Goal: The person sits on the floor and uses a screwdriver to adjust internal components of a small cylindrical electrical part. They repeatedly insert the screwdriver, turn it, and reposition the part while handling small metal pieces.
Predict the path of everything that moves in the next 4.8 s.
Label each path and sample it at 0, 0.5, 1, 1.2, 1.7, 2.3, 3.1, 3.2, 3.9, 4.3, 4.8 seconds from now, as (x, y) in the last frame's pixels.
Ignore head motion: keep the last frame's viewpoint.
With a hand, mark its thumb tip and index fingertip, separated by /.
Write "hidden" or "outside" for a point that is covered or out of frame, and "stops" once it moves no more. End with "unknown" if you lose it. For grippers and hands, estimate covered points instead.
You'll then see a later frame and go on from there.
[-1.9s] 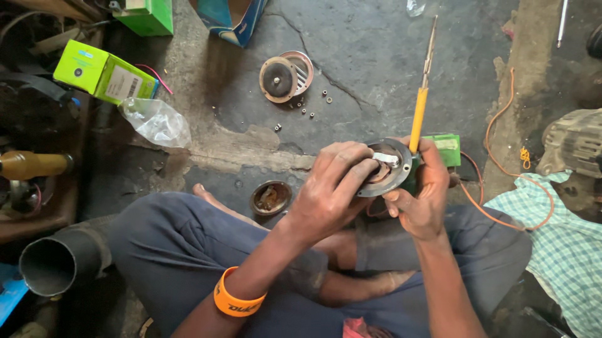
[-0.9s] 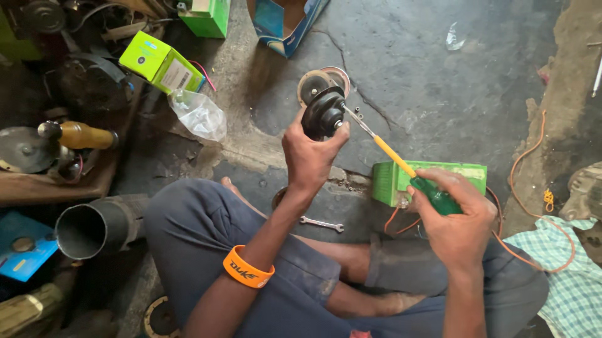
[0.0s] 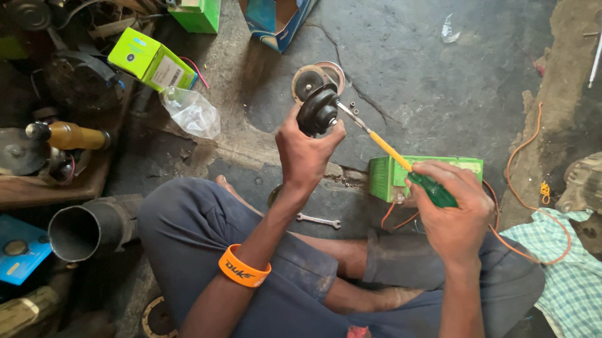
black round horn housing: (318, 109) (314, 106) (311, 102) (313, 100) (315, 95) (314, 97) (324, 104) (325, 105) (317, 105) (317, 102) (318, 98)
yellow and green screwdriver: (390, 151) (385, 152) (379, 156) (379, 163) (384, 156) (381, 159) (389, 160) (389, 161) (386, 159) (384, 163) (396, 156)
left hand: (340, 121)/(325, 106) (332, 119)/(314, 96) (328, 116)/(314, 92) (329, 118)/(316, 95) (332, 112)/(318, 85) (333, 113)/(318, 87) (334, 125)/(321, 107) (334, 127)/(321, 109) (333, 118)/(317, 101) stops
right hand: (413, 184)/(421, 164) (405, 182)/(415, 164) (398, 186)/(403, 166) (408, 188)/(388, 184) (400, 186)/(408, 171) (394, 187)/(401, 174) (404, 188)/(407, 167) (403, 188)/(407, 168) (410, 190)/(407, 171) (407, 194)/(397, 171) (441, 178)/(428, 164)

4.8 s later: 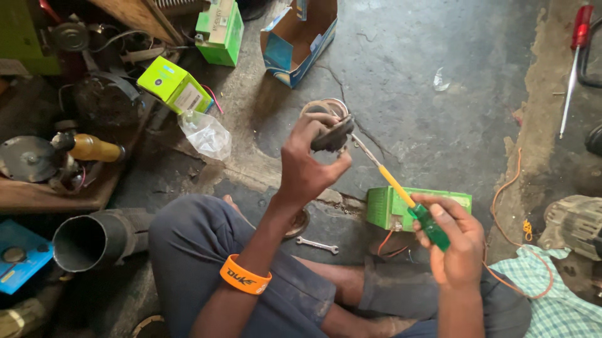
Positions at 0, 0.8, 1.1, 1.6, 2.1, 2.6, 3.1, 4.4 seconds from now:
black round horn housing: (333, 133) (332, 137) (341, 142) (361, 160) (379, 176) (395, 193) (402, 203) (324, 137)
yellow and green screwdriver: (397, 186) (405, 187) (395, 182) (332, 218) (300, 196) stops
left hand: (345, 149)/(334, 132) (351, 152)/(341, 131) (343, 150)/(349, 135) (366, 168)/(359, 158) (383, 189)/(376, 164) (384, 193)/(412, 168) (390, 208)/(392, 169) (321, 141)/(316, 117)
right hand: (435, 211)/(423, 198) (419, 219)/(421, 200) (415, 222)/(408, 198) (339, 232)/(340, 201) (366, 217)/(362, 207) (409, 206)/(397, 182) (433, 201)/(414, 182) (352, 217)/(350, 209)

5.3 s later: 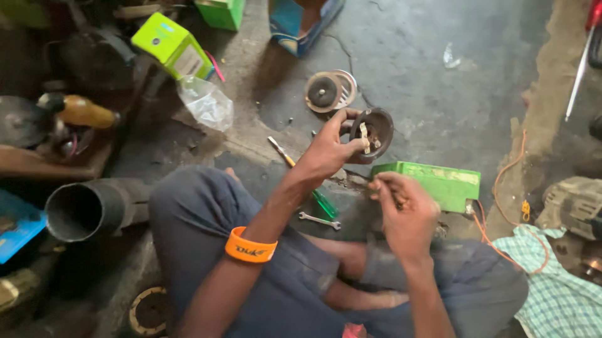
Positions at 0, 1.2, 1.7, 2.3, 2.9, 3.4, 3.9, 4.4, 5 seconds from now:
black round horn housing: (372, 133) (390, 154) (389, 154) (387, 155) (381, 156) (395, 165) (407, 172) (392, 191) (360, 148)
small metal screw piece: hidden (389, 172) (390, 172) (388, 171) (391, 170) (402, 183) (413, 184) hidden hidden
left hand: (367, 142)/(364, 118) (383, 164)/(377, 141) (384, 163)/(377, 141) (383, 162)/(378, 143) (373, 156)/(380, 151) (383, 162)/(392, 144) (378, 198)/(412, 175) (385, 200)/(408, 171) (368, 168)/(371, 137)
right hand: (378, 182)/(379, 173) (391, 179)/(392, 170) (394, 176)/(394, 174) (391, 177)/(393, 174) (401, 186)/(410, 162) (400, 195)/(411, 176) (411, 195)/(419, 183) (422, 192)/(414, 180) (395, 198)/(396, 180)

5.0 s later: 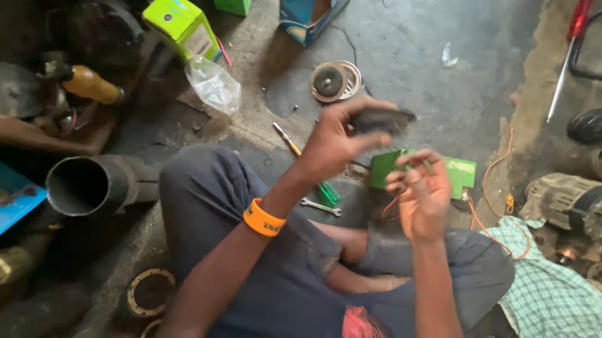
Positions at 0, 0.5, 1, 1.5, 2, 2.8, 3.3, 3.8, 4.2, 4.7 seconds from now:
black round horn housing: (381, 121) (349, 111) (330, 97) (334, 96) (337, 99) (341, 95) (350, 93) (342, 95) (346, 95) (355, 94)
yellow and green screwdriver: (297, 152) (324, 173) (377, 147) (379, 148) (379, 148) (382, 149) (378, 154) (380, 153) (381, 152) (378, 159)
left hand: (387, 140)/(392, 111) (358, 116)/(357, 99) (344, 102)/(340, 87) (348, 104)/(344, 90) (349, 106)/(346, 93) (354, 104)/(349, 90) (359, 101)/(356, 80) (354, 103)/(346, 87) (355, 103)/(349, 84) (361, 104)/(363, 83)
right hand: (407, 174)/(408, 158) (327, 191)/(332, 177) (387, 181)/(391, 164) (393, 178)/(403, 161) (398, 175)/(401, 161) (404, 173)/(400, 162) (399, 180)/(393, 174) (394, 181)/(402, 166) (394, 179)/(401, 163) (401, 185)/(382, 182)

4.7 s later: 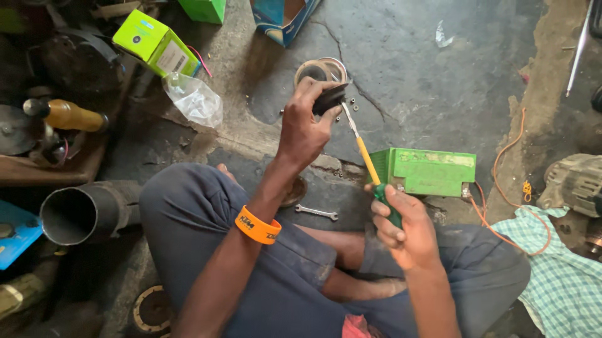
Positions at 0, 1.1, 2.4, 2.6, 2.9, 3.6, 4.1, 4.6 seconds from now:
black round horn housing: (329, 99) (330, 88) (333, 96) (331, 97) (332, 97) (332, 94) (339, 89) (339, 93)
yellow and green screwdriver: (368, 161) (370, 152) (387, 157) (386, 155) (386, 154) (383, 154) (376, 158) (383, 161)
left hand: (337, 109)/(335, 87) (341, 103)/(335, 82) (344, 104)/(341, 89) (343, 104)/(341, 89) (343, 105)/(342, 89) (344, 103)/(337, 86) (346, 101)/(342, 80) (350, 103)/(347, 80)
right hand: (389, 190)/(370, 188) (382, 189)/(375, 182) (402, 192)/(416, 174) (401, 193)/(415, 174) (402, 189)/(413, 171) (398, 190)/(409, 170) (395, 191)/(381, 178) (397, 198)/(402, 184)

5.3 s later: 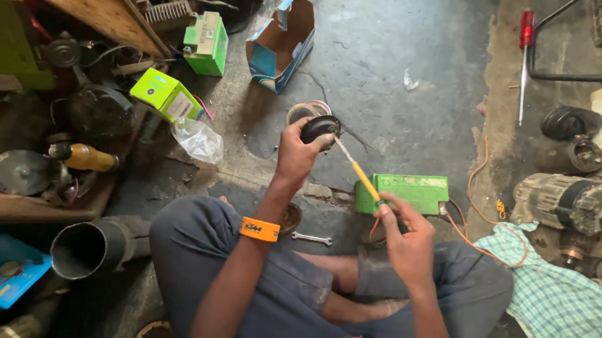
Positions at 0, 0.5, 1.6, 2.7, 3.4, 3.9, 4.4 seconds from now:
right hand: (382, 208)/(382, 194) (384, 207)/(395, 191) (389, 206)/(382, 198) (389, 206)/(382, 199) (386, 206)/(379, 201) (373, 211)/(376, 199) (383, 212)/(367, 210)

